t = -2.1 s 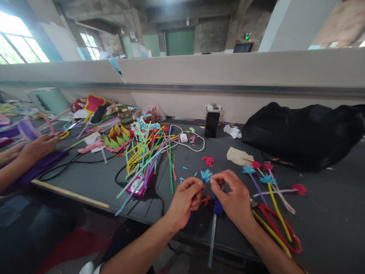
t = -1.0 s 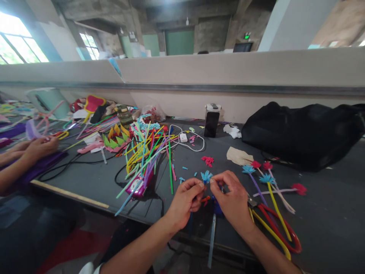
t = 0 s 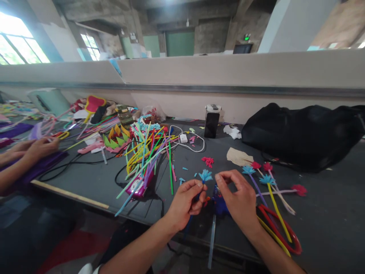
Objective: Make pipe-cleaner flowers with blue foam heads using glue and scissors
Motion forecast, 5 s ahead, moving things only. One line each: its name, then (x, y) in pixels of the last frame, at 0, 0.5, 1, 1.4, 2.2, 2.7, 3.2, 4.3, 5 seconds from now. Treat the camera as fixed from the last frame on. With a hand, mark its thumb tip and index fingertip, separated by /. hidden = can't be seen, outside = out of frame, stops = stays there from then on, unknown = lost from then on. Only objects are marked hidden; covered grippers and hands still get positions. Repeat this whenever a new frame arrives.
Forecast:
light blue flower with dark blue pipe-cleaner stem: (205, 177) (205, 178) (203, 177) (206, 178) (219, 182) (200, 182) (215, 181) (215, 179) (215, 185)
scissors with red and yellow handles: (262, 215) (262, 215) (262, 215) (262, 215) (262, 215) (262, 215) (257, 211) (296, 215) (263, 224)
left hand: (205, 185)/(204, 189) (205, 184)/(204, 190) (203, 183)/(200, 186) (206, 187)/(202, 187) (221, 193)/(219, 194) (203, 191)/(199, 197) (214, 189)/(209, 190) (205, 185)/(207, 187) (202, 188)/(208, 187)
right hand: (218, 178)/(219, 182) (216, 180)/(215, 181) (220, 183)/(219, 178) (214, 190)/(211, 188) (212, 210)/(214, 219) (252, 200)/(254, 193) (261, 220)/(258, 204) (277, 213)/(273, 202) (257, 229)/(256, 212)

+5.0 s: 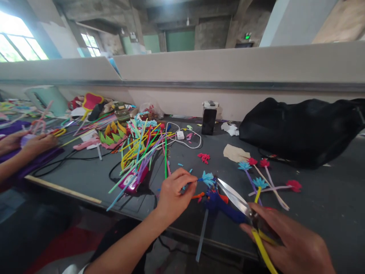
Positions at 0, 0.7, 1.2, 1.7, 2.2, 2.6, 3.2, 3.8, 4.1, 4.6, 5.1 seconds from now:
scissors with red and yellow handles: (253, 218) (246, 215) (245, 216) (262, 207) (253, 219) (252, 219) (253, 222) stops
left hand: (194, 182)/(200, 182) (197, 189)/(203, 190) (197, 189)/(202, 190) (196, 184)/(199, 186) (198, 185)/(199, 188) (197, 184)/(200, 185) stops
right hand: (249, 225)/(249, 207) (254, 227)/(243, 203) (258, 227)/(245, 204) (260, 215)/(264, 199) (251, 228)/(250, 211) (251, 229)/(250, 212) (250, 230)/(249, 215) (254, 230)/(249, 216) (252, 230)/(249, 215) (253, 231)/(250, 216) (256, 230)/(251, 216)

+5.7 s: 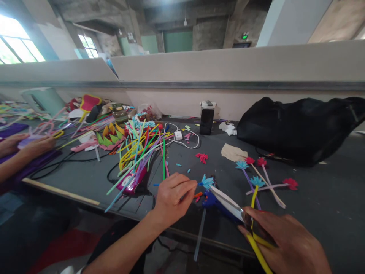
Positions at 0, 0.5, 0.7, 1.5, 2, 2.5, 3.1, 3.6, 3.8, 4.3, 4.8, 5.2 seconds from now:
light blue flower with dark blue pipe-cleaner stem: (206, 183) (205, 183) (205, 184) (203, 194) (204, 194) (203, 191) (202, 185) (205, 181) (206, 182) stops
scissors with red and yellow handles: (248, 219) (247, 218) (251, 215) (247, 218) (247, 218) (254, 214) (249, 219) (251, 220) stops
left hand: (192, 187)/(198, 186) (192, 188)/(198, 187) (193, 188)/(197, 190) (194, 194)/(192, 198) (195, 195)/(193, 198) (192, 193)/(190, 196) (192, 188)/(190, 192) (193, 187)/(197, 188) stops
right hand: (250, 226)/(246, 212) (253, 229)/(248, 213) (263, 226)/(252, 208) (260, 232)/(248, 210) (260, 228)/(248, 210) (264, 228)/(256, 209) (261, 228)/(250, 212) (253, 228)/(250, 213) (254, 230)/(250, 214) (254, 231)/(251, 214) (254, 231)/(250, 214) (258, 229)/(249, 215)

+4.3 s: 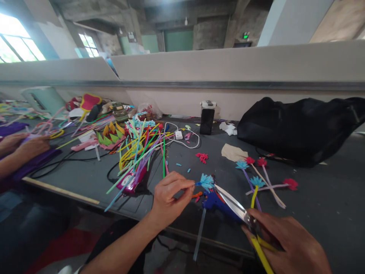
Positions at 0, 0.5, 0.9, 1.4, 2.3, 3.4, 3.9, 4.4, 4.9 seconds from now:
light blue flower with dark blue pipe-cleaner stem: (206, 182) (205, 182) (206, 184) (204, 183) (205, 191) (204, 187) (204, 179) (209, 184) (210, 187)
left hand: (191, 187)/(197, 187) (190, 188)/(196, 186) (191, 187)/(197, 187) (192, 187)/(192, 192) (193, 193)/(189, 196) (191, 189)/(188, 193) (195, 187)/(194, 193) (199, 191)/(198, 197) (201, 190)/(199, 199)
right hand: (254, 231)/(250, 214) (254, 231)/(250, 214) (257, 229)/(249, 215) (259, 229)/(253, 212) (263, 229)/(251, 209) (265, 228)/(256, 211) (259, 226)/(255, 210) stops

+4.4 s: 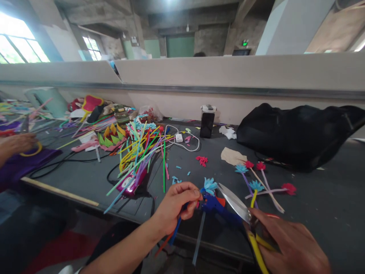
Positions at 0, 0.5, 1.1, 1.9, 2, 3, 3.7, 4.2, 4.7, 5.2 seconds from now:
light blue flower with dark blue pipe-cleaner stem: (209, 186) (211, 190) (203, 191) (203, 193) (203, 193) (201, 187) (209, 181) (218, 183) (213, 190) (209, 195)
scissors with red and yellow handles: (251, 221) (254, 221) (247, 228) (246, 229) (246, 229) (252, 223) (254, 221) (259, 218) (260, 220) (256, 224)
left hand: (200, 194)/(198, 200) (201, 193)/(200, 202) (192, 192)/(188, 196) (192, 192)/(189, 197) (192, 192)/(188, 197) (190, 194)/(187, 199) (202, 191)/(203, 203) (211, 191)/(208, 194) (200, 189)/(197, 199) (196, 191)/(193, 197)
right hand: (260, 228)/(252, 213) (260, 231)/(255, 214) (257, 239)/(247, 221) (262, 239)/(246, 223) (263, 240)/(248, 225) (257, 234)/(253, 218) (256, 230)/(254, 216) (258, 227)/(260, 213) (266, 229)/(259, 212) (268, 231)/(257, 213)

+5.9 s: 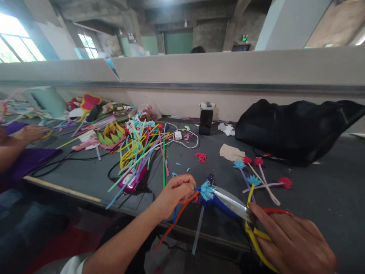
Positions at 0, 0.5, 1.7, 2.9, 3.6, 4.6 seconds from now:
light blue flower with dark blue pipe-cleaner stem: (206, 191) (206, 191) (206, 191) (205, 184) (206, 186) (196, 165)
scissors with red and yellow handles: (250, 218) (250, 216) (249, 215) (247, 219) (247, 221) (292, 192)
left hand: (195, 188)/(190, 193) (194, 189)/(189, 193) (194, 190)/(190, 192) (193, 183)/(190, 190) (193, 184)/(190, 191) (193, 176)/(192, 181)
right hand: (260, 227)/(251, 205) (260, 227)/(250, 206) (260, 227)/(252, 206) (254, 224)/(248, 212) (254, 225)/(247, 214) (290, 200)/(293, 192)

